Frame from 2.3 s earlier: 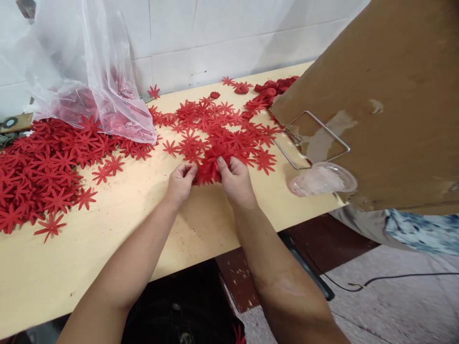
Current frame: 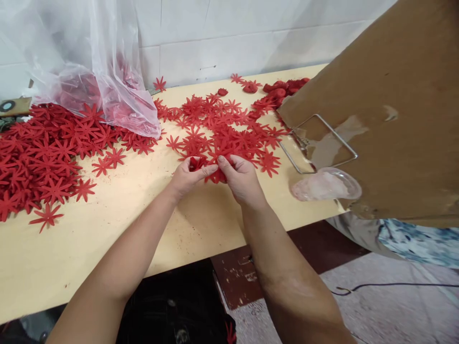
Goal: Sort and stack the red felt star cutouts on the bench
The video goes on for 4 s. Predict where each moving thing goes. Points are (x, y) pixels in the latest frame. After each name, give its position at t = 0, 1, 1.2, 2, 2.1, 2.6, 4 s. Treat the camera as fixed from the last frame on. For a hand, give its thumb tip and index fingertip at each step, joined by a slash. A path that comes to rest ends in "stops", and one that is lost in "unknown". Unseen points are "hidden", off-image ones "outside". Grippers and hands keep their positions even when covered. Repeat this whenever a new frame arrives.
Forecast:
stack of red felt stars: (199, 166) (182, 160) (183, 159) (187, 160) (185, 158) (184, 158) (191, 157)
small bunch of red felt stars: (222, 167) (229, 158) (238, 155) (225, 156) (230, 151) (229, 151) (226, 144)
left hand: (218, 164)/(203, 165) (192, 157)/(189, 158) (192, 156)/(189, 156) (199, 157)/(194, 159) (196, 156)/(192, 159) (195, 155)/(192, 156) (205, 162)/(198, 163)
right hand: (218, 157)/(219, 168) (222, 156)/(226, 165) (228, 151)/(235, 151) (221, 137)/(224, 150) (228, 135)/(230, 146) (227, 140)/(233, 151) (227, 133)/(231, 148)

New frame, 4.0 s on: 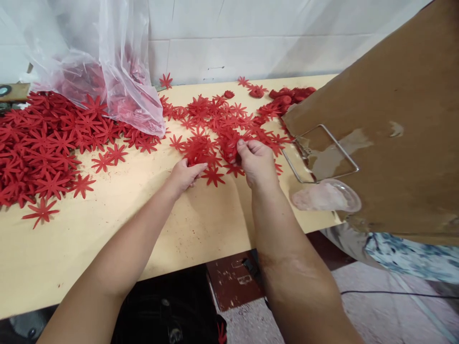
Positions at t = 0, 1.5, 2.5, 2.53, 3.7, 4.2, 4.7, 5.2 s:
left hand: (209, 164)/(202, 165) (189, 144)/(195, 151) (198, 160)/(193, 155) (198, 161)/(193, 155) (203, 152)/(195, 156) (202, 159)/(201, 160) stops
right hand: (234, 136)/(237, 152) (205, 151)/(205, 147) (214, 151)/(217, 153) (215, 150)/(220, 152) (218, 152)/(222, 169) (204, 172)/(205, 176) (219, 165)/(224, 168) (228, 157)/(231, 162)

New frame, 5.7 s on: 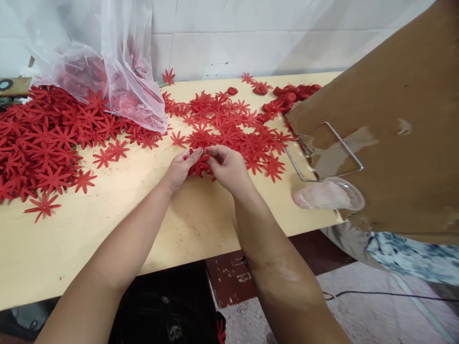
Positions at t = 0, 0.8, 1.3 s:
stack of red felt stars: (199, 162) (189, 158) (190, 158)
left hand: (206, 149)/(207, 155) (194, 151)/(194, 147) (196, 153)/(196, 148)
right hand: (203, 157)/(203, 152) (218, 157)/(222, 159) (228, 145)/(239, 143)

